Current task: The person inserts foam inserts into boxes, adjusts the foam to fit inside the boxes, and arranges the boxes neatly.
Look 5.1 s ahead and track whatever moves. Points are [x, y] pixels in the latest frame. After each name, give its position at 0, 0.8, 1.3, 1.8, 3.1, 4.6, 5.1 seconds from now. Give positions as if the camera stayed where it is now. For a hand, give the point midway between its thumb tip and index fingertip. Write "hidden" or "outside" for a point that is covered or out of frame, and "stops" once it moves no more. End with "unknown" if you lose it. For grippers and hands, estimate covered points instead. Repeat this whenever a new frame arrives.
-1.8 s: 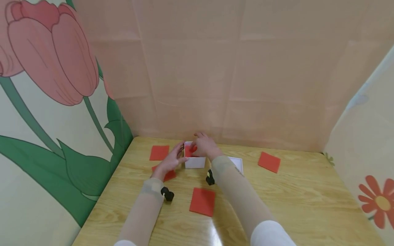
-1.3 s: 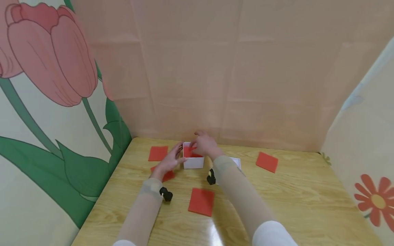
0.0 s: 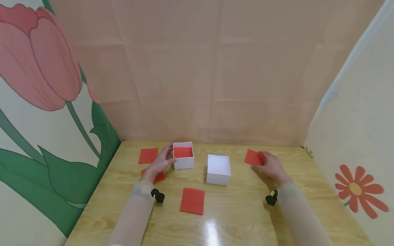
red foam square: [255, 158] [253, 157] [253, 158] [253, 158] [253, 160] [245, 152] [225, 150]
right hand: [263, 159] [263, 161] [263, 161] [261, 159] [260, 162] [251, 152] [231, 150]

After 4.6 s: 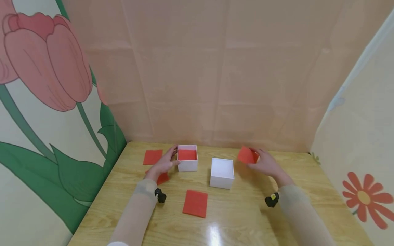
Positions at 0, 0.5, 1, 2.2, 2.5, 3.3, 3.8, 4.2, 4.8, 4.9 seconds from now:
red foam square: [248, 156] [228, 152] [217, 152] [196, 158] [197, 156] [192, 153] [187, 152] stops
right hand: [255, 156] [235, 153] [223, 153] [202, 159] [204, 157] [199, 153] [195, 151] stops

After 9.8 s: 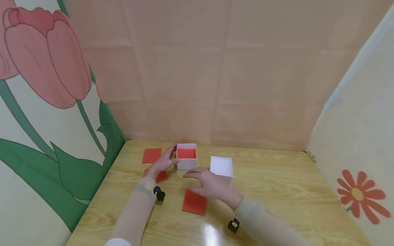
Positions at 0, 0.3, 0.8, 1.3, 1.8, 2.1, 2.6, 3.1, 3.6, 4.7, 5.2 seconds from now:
right hand: [193, 183] [192, 192] [197, 198] [201, 200] [201, 202] [200, 203] [202, 203] [201, 203] [200, 202] [201, 203] [201, 196]

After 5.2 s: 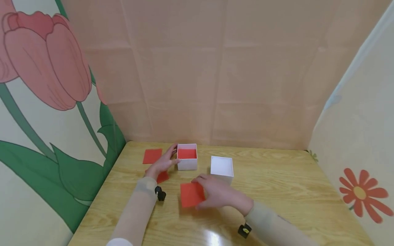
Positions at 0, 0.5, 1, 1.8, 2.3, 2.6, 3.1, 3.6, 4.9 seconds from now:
red foam square: [193, 195] [193, 187] [192, 182] [192, 166] [191, 168] [192, 166] [191, 159] [190, 151] [187, 150]
right hand: [201, 196] [201, 188] [200, 182] [202, 167] [199, 168] [200, 165] [200, 160] [199, 151] [195, 150]

